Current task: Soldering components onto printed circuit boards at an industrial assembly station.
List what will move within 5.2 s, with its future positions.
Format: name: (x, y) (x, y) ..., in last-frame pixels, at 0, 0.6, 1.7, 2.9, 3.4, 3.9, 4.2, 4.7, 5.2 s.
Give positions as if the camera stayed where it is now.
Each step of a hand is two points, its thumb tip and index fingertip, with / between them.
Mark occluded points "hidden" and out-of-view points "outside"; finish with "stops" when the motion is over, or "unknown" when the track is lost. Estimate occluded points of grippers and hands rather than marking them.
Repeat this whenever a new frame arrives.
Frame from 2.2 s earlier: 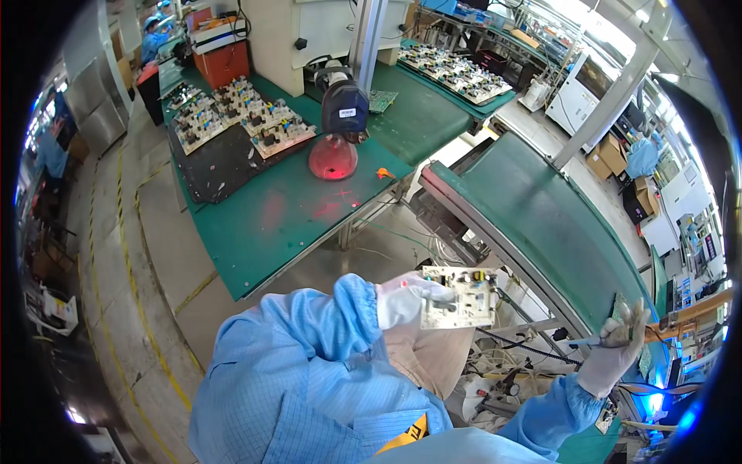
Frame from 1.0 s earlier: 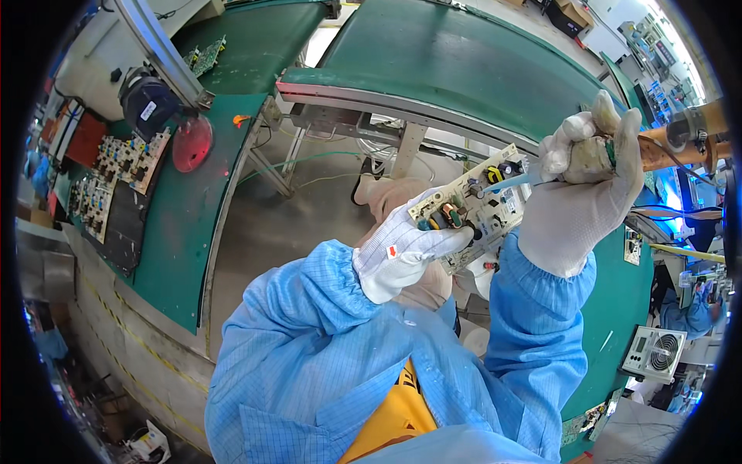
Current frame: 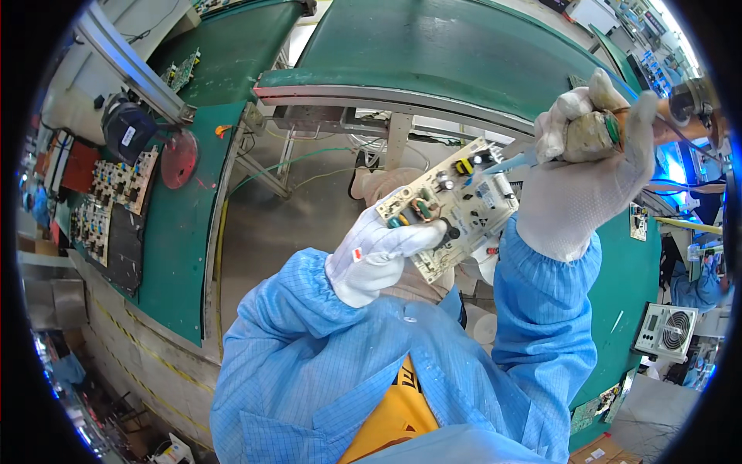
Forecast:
cream circuit board: (450, 210) (447, 223) (448, 223) (419, 192) (255, 22) (239, 29) (223, 36) stops
glue dispenser with blue nozzle: (632, 128) (622, 120) (631, 131) (630, 142) (680, 226) (681, 179) stops
cream circuit board: hidden hidden hidden hidden hidden (603, 384) (603, 384) (619, 388) (636, 319)
left hand: (438, 243)/(445, 211) (419, 271)/(434, 223) (420, 233)/(428, 218) (376, 219)/(401, 194) (253, 41)/(246, 28) (246, 7)/outside (342, 9)/outside (448, 173)/(482, 168) (495, 321)/(522, 298)
right hand: (655, 112)/(589, 77) (623, 93)/(569, 75) (594, 105)/(584, 79) (655, 138)/(621, 109) (688, 220)/(669, 180) (621, 200)/(613, 189) (608, 333)/(617, 348) (616, 382)/(614, 383) (628, 333)/(608, 270)

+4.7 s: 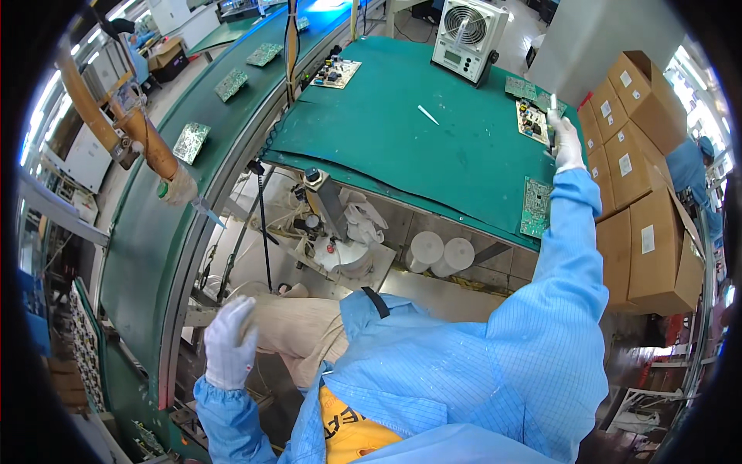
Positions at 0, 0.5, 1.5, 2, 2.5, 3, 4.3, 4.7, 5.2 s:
cream circuit board: (553, 122) (328, 277) (283, 353) (273, 431) outside outside outside outside (183, 431)
left hand: (252, 329)/(249, 303) (378, 334)/(368, 295) (320, 340)/(346, 323) (296, 400)/(283, 377) (308, 452)/(287, 426) outside outside (202, 427)/(191, 411) (190, 412)/(182, 416)
right hand: (548, 117)/(551, 114) (439, 169)/(357, 186) (336, 316)/(315, 304) (312, 345)/(292, 327) (269, 393)/(259, 381) (297, 376)/(300, 371) (310, 355)/(312, 353) (316, 352)/(319, 349) (368, 303)/(374, 294)

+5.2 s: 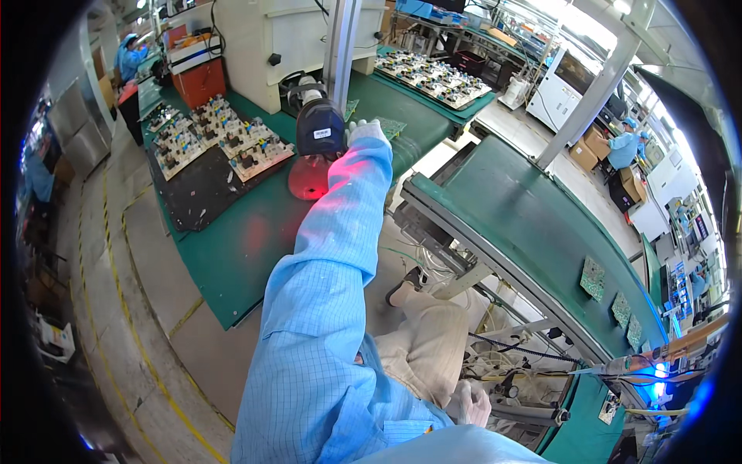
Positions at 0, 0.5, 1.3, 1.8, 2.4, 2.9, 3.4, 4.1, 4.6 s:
cream circuit board: (384, 128) (378, 107) stops
cream circuit board: hidden hidden outside (597, 394) (499, 328) (345, 232) (323, 208) (323, 183) (400, 309)
left hand: (385, 140)/(380, 127) (507, 256)/(519, 249) (475, 383)/(483, 385) (494, 399)/(486, 418) (441, 328)/(461, 319) (327, 231)/(333, 215) (309, 203)/(318, 196) (294, 174)/(308, 172) (371, 295)/(391, 257)
right hand: (467, 389)/(466, 391) outside outside (552, 439)/(566, 387) (468, 367)/(487, 331) (488, 341)/(483, 328) (487, 347)/(483, 337) (549, 387)/(562, 371) (636, 362)/(635, 339)

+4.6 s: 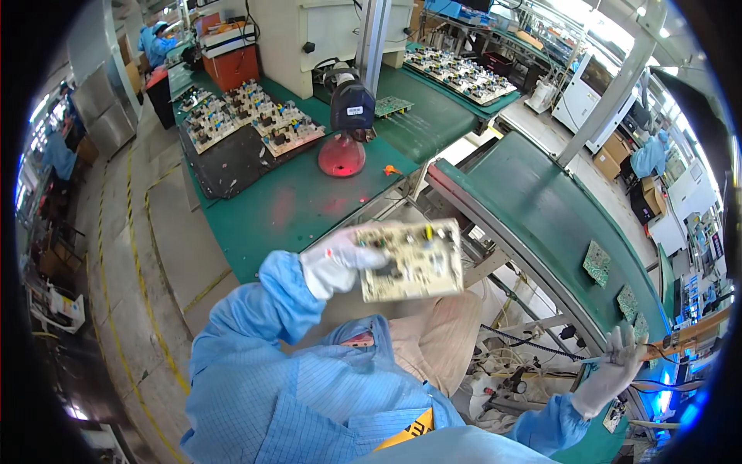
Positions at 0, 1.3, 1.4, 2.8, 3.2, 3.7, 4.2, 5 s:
glue dispenser with blue nozzle: (657, 349) (637, 234) (639, 237) (642, 235) (640, 224) (641, 243) (641, 236) (638, 236)
cream circuit board: (409, 261) (536, 274) (535, 278) (522, 292) (524, 287) (524, 283) (515, 286) (504, 277)
left hand: (383, 259)/(405, 229) (517, 290)/(524, 275) (514, 295)/(522, 276) (500, 294)/(516, 277) (511, 286)/(518, 276) (512, 280)/(517, 268) (494, 279)/(501, 267) (481, 270)/(487, 263)
right hand: (643, 354)/(643, 333) (640, 251)/(619, 228) (641, 254)/(620, 232) (641, 243)/(621, 233) (653, 252)/(626, 229) (638, 259)/(626, 241) (647, 261)/(625, 240) (650, 266)/(635, 243)

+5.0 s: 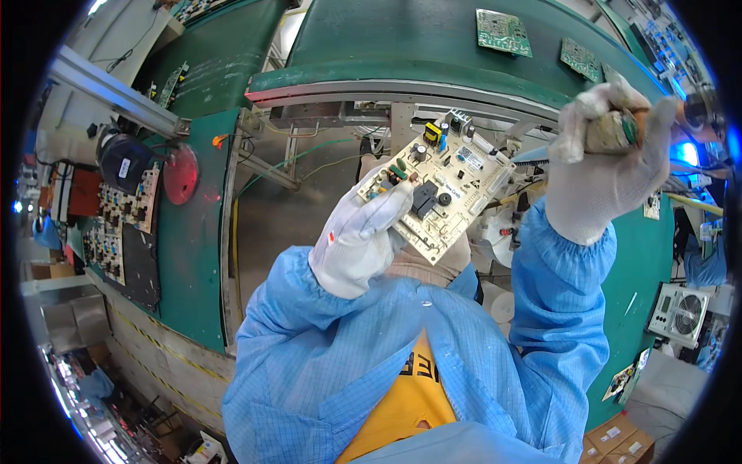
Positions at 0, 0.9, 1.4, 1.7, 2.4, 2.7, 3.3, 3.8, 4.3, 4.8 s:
glue dispenser with blue nozzle: (652, 124) (683, 208) (673, 190) (676, 202) (700, 194) (702, 193) (699, 196) (699, 197) (691, 182) (676, 152)
cream circuit board: (438, 187) (185, 86) stops
cream circuit board: (503, 32) (503, 32) (510, 22) (415, 19) (203, 223) (203, 230) (200, 226) (194, 222) (256, 308) (405, 308)
left hand: (403, 201)/(408, 181) (306, 14)/(290, 4) (520, 64)/(505, 35) (384, 29)/(402, 28) (213, 219)/(220, 201) (206, 227)/(214, 213) (197, 225)/(202, 216) (186, 223)/(194, 207) (332, 209)/(351, 177) (451, 211)/(476, 201)
right hand: (671, 133)/(625, 83) (684, 206)/(662, 179) (673, 191)/(645, 164) (676, 200)/(644, 174) (691, 193)/(664, 178) (692, 183)/(664, 172) (691, 186)/(661, 174) (695, 186)/(667, 175) (682, 171)/(657, 153) (662, 148)/(634, 100)

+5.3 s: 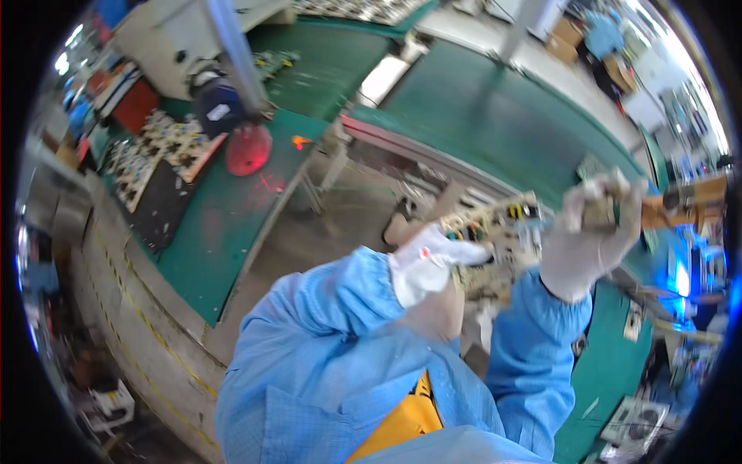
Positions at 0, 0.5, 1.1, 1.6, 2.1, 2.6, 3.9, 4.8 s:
glue dispenser with blue nozzle: (643, 211) (632, 195) (638, 196) (634, 192) (641, 197) (637, 196) (654, 248) (660, 261)
cream circuit board: (493, 246) (494, 234) (492, 228) (487, 238) (478, 236) (481, 236) (398, 123) (292, 59)
left hand: (486, 247)/(500, 234) (482, 254)/(492, 242) (467, 263)/(482, 242) (457, 267)/(473, 241) (446, 258)/(453, 222) (443, 267)/(468, 242) (392, 138)/(402, 125) (520, 120)/(522, 85)
right hand: (640, 199)/(626, 178) (630, 173)/(597, 152) (658, 197)/(617, 165) (624, 178)/(602, 155) (614, 176)/(611, 158) (637, 186)/(610, 163) (665, 247)/(656, 227) (666, 263)/(655, 241)

